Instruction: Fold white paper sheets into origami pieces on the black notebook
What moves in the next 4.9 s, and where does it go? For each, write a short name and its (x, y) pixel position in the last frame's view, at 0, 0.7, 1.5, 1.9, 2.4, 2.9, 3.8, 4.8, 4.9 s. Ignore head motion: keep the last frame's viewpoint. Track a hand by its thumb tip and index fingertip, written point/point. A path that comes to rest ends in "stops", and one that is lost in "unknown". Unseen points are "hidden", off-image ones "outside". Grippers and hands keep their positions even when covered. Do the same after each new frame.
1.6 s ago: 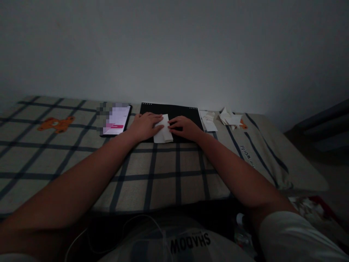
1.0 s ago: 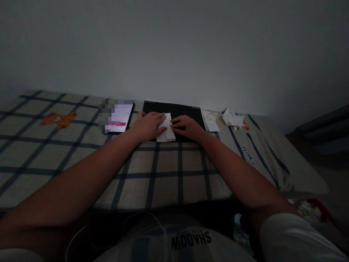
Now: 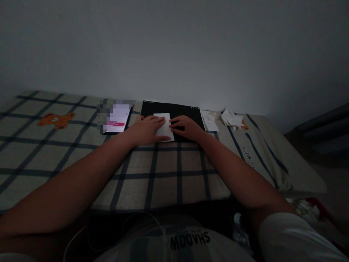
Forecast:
left hand: (169, 137)/(167, 122) (167, 129)/(163, 129) (165, 129)/(164, 118) (163, 118)/(163, 118) (166, 130)/(164, 117) (168, 136)/(164, 115) (170, 136)/(165, 115) (165, 123)/(164, 118) (163, 121)/(164, 118)

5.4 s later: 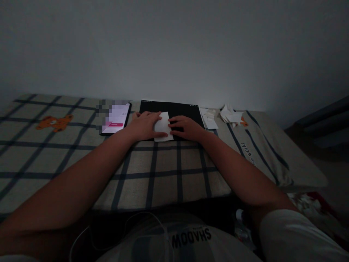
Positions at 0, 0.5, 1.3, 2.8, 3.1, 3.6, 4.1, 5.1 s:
white folded paper sheet: (163, 127) (164, 126) (168, 119) (169, 127) (169, 128) (170, 131) (169, 128) (168, 129)
left hand: (167, 134)/(163, 115) (167, 137)/(164, 119) (164, 128)/(164, 127) (166, 134)/(168, 128) (163, 138)/(167, 133) (164, 138)/(167, 138) (162, 128)/(163, 127) (165, 126)/(164, 122)
right hand: (172, 133)/(167, 127) (175, 128)/(168, 126) (176, 124)/(174, 124) (173, 133)/(171, 130) (173, 139)/(171, 131) (174, 140)/(174, 135) (175, 128)/(172, 128) (171, 129)/(174, 129)

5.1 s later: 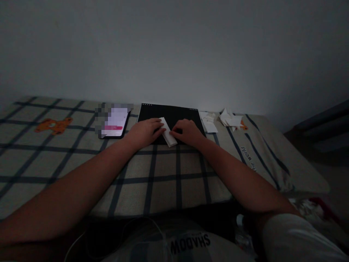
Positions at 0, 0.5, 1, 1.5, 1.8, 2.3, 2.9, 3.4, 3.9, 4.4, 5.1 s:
right hand: (171, 133)/(173, 132) (168, 136)/(170, 135) (170, 132)/(169, 128) (169, 136)/(166, 132) (169, 136)/(166, 131) (171, 133)/(166, 128) (171, 133)/(166, 130) (172, 132)/(167, 131) (170, 133)/(167, 133) stops

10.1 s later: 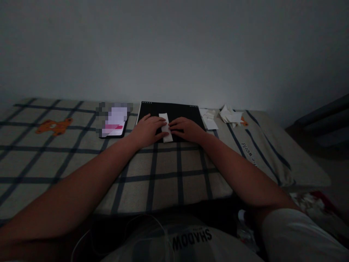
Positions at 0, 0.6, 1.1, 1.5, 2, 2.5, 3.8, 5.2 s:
left hand: (168, 134)/(168, 125) (167, 133)/(168, 125) (166, 134)/(167, 125) (167, 133)/(166, 123) (165, 130)/(166, 123) (165, 130)/(166, 123) (164, 124)/(165, 124) (165, 129)/(165, 124)

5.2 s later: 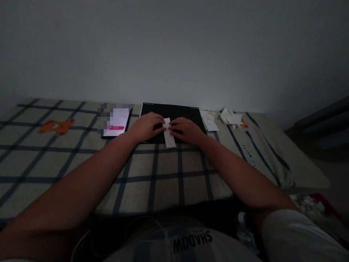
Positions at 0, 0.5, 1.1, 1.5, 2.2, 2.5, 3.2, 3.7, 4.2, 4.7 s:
left hand: (166, 130)/(166, 125) (164, 123)/(165, 122) (164, 123)/(165, 118) (163, 123)/(165, 120) (162, 122)/(164, 117) (161, 121)/(165, 118) (162, 124)/(165, 117) (164, 128)/(167, 118) (163, 125)/(165, 118) (163, 129)/(165, 118)

